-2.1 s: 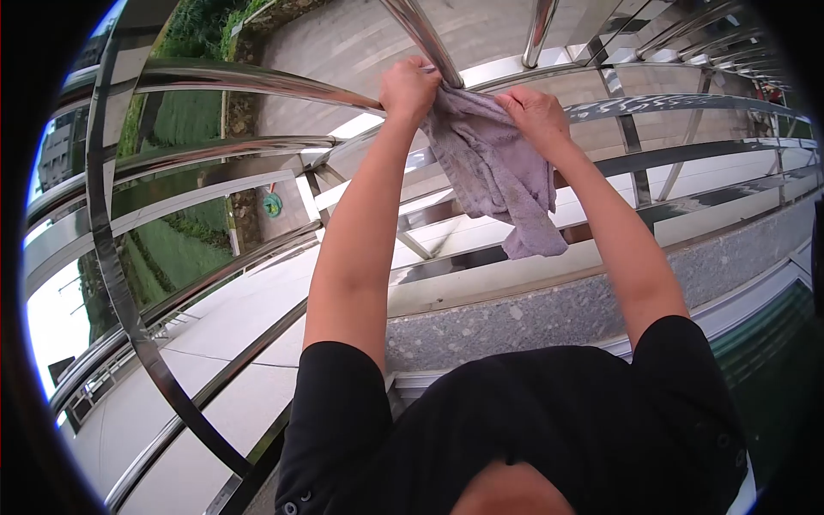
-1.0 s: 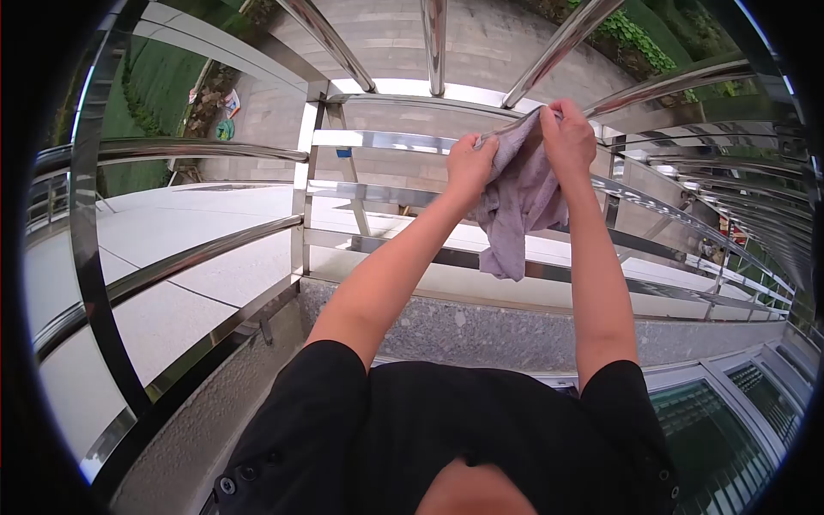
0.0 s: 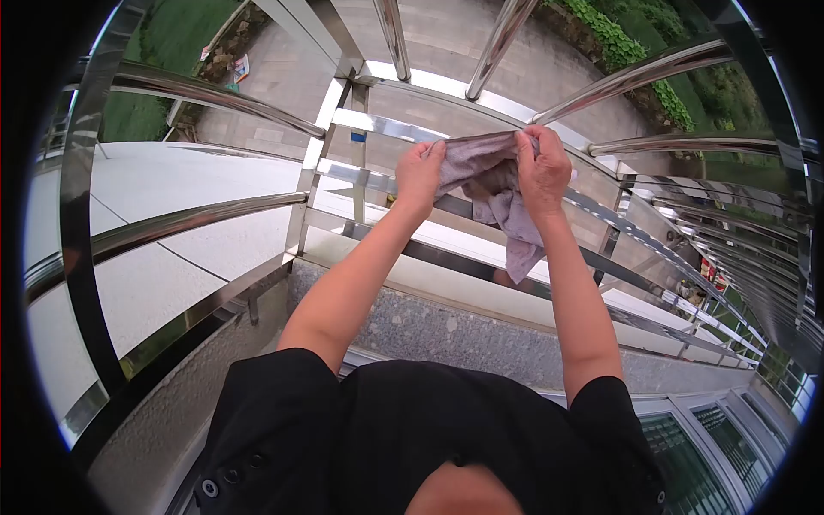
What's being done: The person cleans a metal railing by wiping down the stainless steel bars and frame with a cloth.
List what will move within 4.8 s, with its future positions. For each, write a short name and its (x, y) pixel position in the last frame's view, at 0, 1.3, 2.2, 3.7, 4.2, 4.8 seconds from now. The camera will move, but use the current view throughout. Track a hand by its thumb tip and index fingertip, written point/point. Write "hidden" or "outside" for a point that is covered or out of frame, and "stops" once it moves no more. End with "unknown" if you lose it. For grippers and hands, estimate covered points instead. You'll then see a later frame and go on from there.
light purple cleaning cloth: (492, 178) (463, 149) (453, 134) (555, 180) (561, 198) (592, 238)
left hand: (447, 145)/(445, 150) (415, 84)/(415, 95) (463, 49)/(451, 46) (587, 113)/(578, 102) (596, 115)/(583, 107) (576, 187)/(563, 177)
right hand: (520, 139)/(527, 135) (468, 140)/(479, 138) (471, 132)/(486, 136) (586, 163)/(569, 172) (603, 188)/(589, 177) (628, 254)/(620, 242)

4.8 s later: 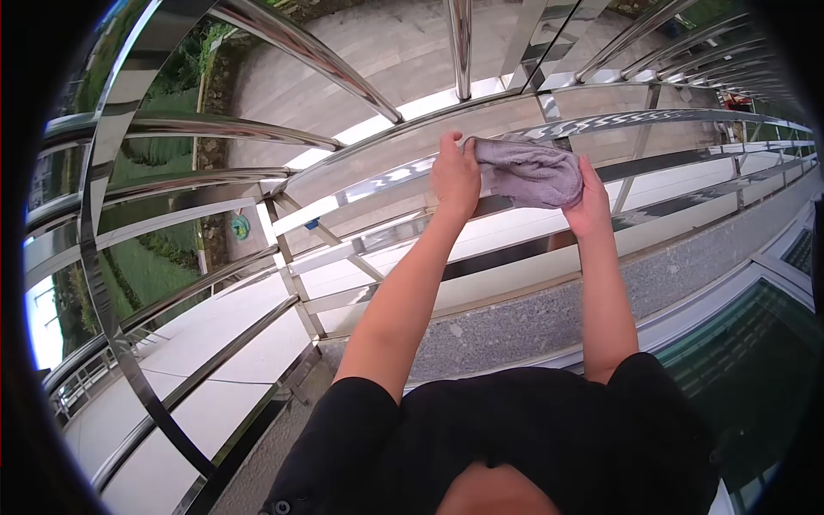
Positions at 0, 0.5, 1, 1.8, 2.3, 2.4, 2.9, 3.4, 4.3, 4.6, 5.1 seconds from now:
light purple cleaning cloth: (528, 171) (522, 150) (461, 196) (468, 193) (478, 124) (475, 154) (408, 160) (420, 170) (446, 127) (355, 23) (417, 86)
left hand: (471, 140)/(455, 141) (452, 202)/(449, 194) (433, 124)/(426, 117) (479, 240)/(441, 197) (419, 196)/(413, 168) (423, 228)/(410, 200) (424, 192)/(410, 162) (426, 196)/(424, 180) (422, 177)/(418, 153) (368, 79)/(338, 16) (419, 135)/(408, 88)
right hand: (580, 157)/(564, 150) (570, 124)/(572, 114) (510, 258)/(483, 193) (504, 160)/(473, 143) (568, 59)/(558, 29) (560, 105)/(555, 97) (407, 96)/(404, 72) (423, 102)/(431, 64) (504, 76)/(508, 59) outside (397, 1)/outside

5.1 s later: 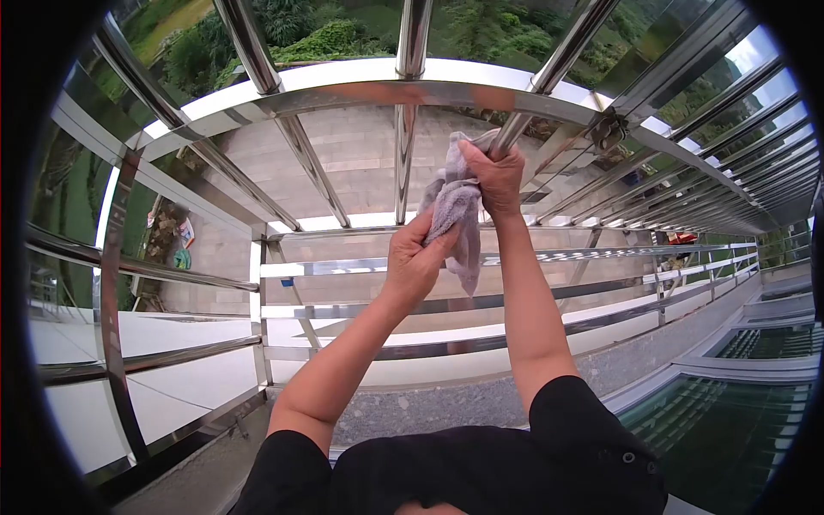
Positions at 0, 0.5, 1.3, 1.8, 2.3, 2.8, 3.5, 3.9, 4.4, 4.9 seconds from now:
light purple cleaning cloth: (456, 203) (458, 255) (422, 378) (463, 348) (505, 169) (478, 163) (468, 153) (486, 159) (478, 174) (486, 177)
left hand: (455, 232)/(454, 203) (413, 315)/(425, 290) (421, 366)/(424, 349) (463, 432)/(482, 418) (326, 372)/(321, 361) (309, 353)/(311, 345) (319, 362)/(318, 351) stops
right hand: (460, 145)/(472, 146) (481, 251)/(489, 224) (442, 381)/(444, 373) (490, 307)/(477, 287) (537, 118)/(516, 109) (522, 120)/(520, 109) (512, 127)/(522, 116) (539, 147)/(530, 128) (515, 98)/(494, 94) (534, 149)/(531, 119)

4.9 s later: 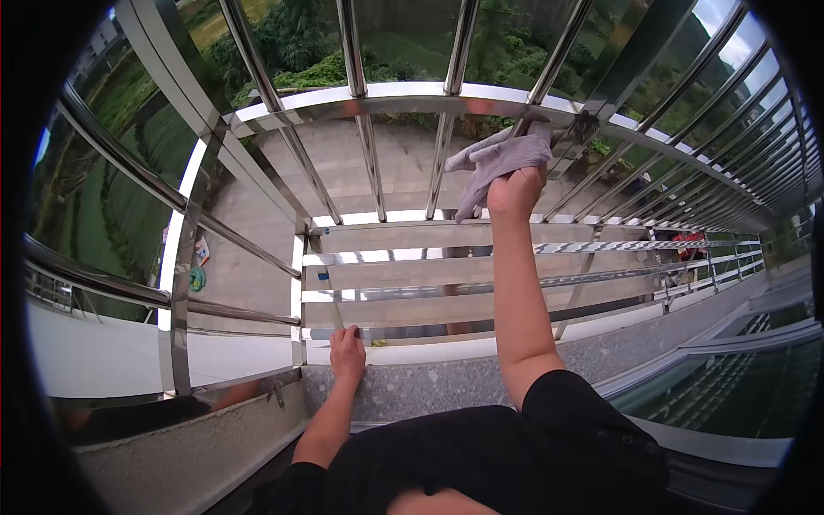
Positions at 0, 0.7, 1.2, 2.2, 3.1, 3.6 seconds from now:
light purple cleaning cloth: (502, 161) (487, 160) (474, 136) (468, 146) (488, 192) (540, 178)
right hand: (532, 140)/(529, 122) (540, 108)/(520, 96) (524, 91)/(505, 80) (511, 104)/(489, 95) (536, 167)/(505, 153) (557, 147)/(553, 129)

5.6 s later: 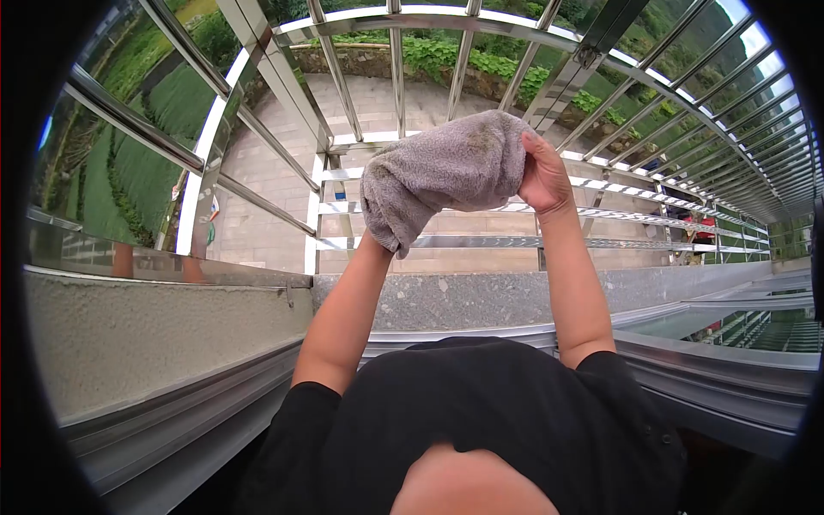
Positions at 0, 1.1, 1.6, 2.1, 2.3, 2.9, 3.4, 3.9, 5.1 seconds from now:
light purple cleaning cloth: (444, 170) (459, 62) (459, 68) (458, 72) (472, 88) (485, 66) (370, 59) (389, 62) (391, 71)
left hand: (448, 185)/(443, 156) (447, 44)/(458, 41) (448, 54)/(454, 45) (497, 84)/(489, 67) (511, 98)/(498, 84) (488, 43)/(489, 36) (359, 25)/(369, 18) (405, 46)/(406, 45) (380, 46)/(390, 43)
right hand: (527, 129)/(504, 120) (522, 226)/(523, 233) stops

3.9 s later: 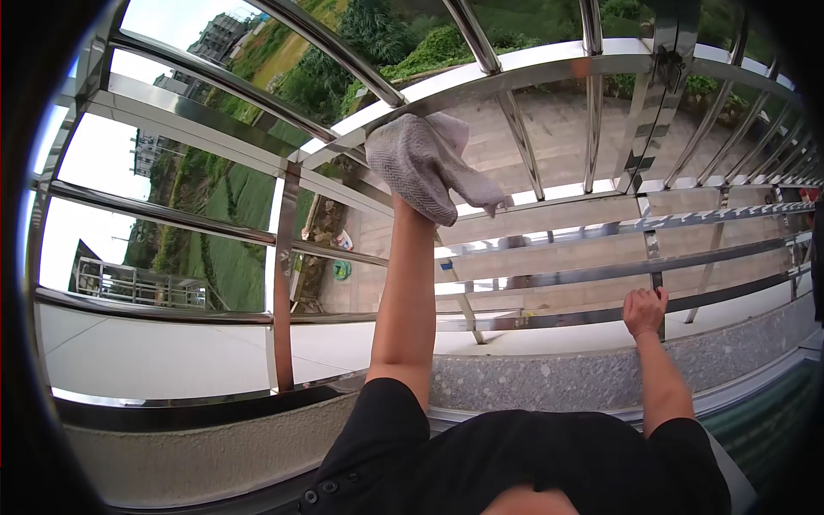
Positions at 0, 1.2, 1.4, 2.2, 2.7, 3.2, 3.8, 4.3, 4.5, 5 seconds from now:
light purple cleaning cloth: (425, 162) (442, 157) (435, 169) (402, 191) (327, 216) (335, 212) (345, 207) (370, 284) (399, 293) (375, 335)
left hand: (435, 137)/(438, 130) (417, 131)/(428, 121) (411, 136)/(419, 120) (382, 174)/(387, 153) (346, 184)/(352, 175) (312, 187)/(315, 175) (317, 175)/(331, 159) (348, 271)/(346, 245) (381, 278)/(382, 255) (363, 330)/(366, 301)
right hand: (632, 295)/(633, 300) (630, 295)/(633, 299) (631, 295)/(633, 300) (630, 295)/(633, 299) (632, 295)/(634, 301) (629, 296)/(632, 301) (631, 295)/(634, 299) (628, 298)/(629, 295) (559, 308)/(560, 288) (471, 326)/(470, 308)

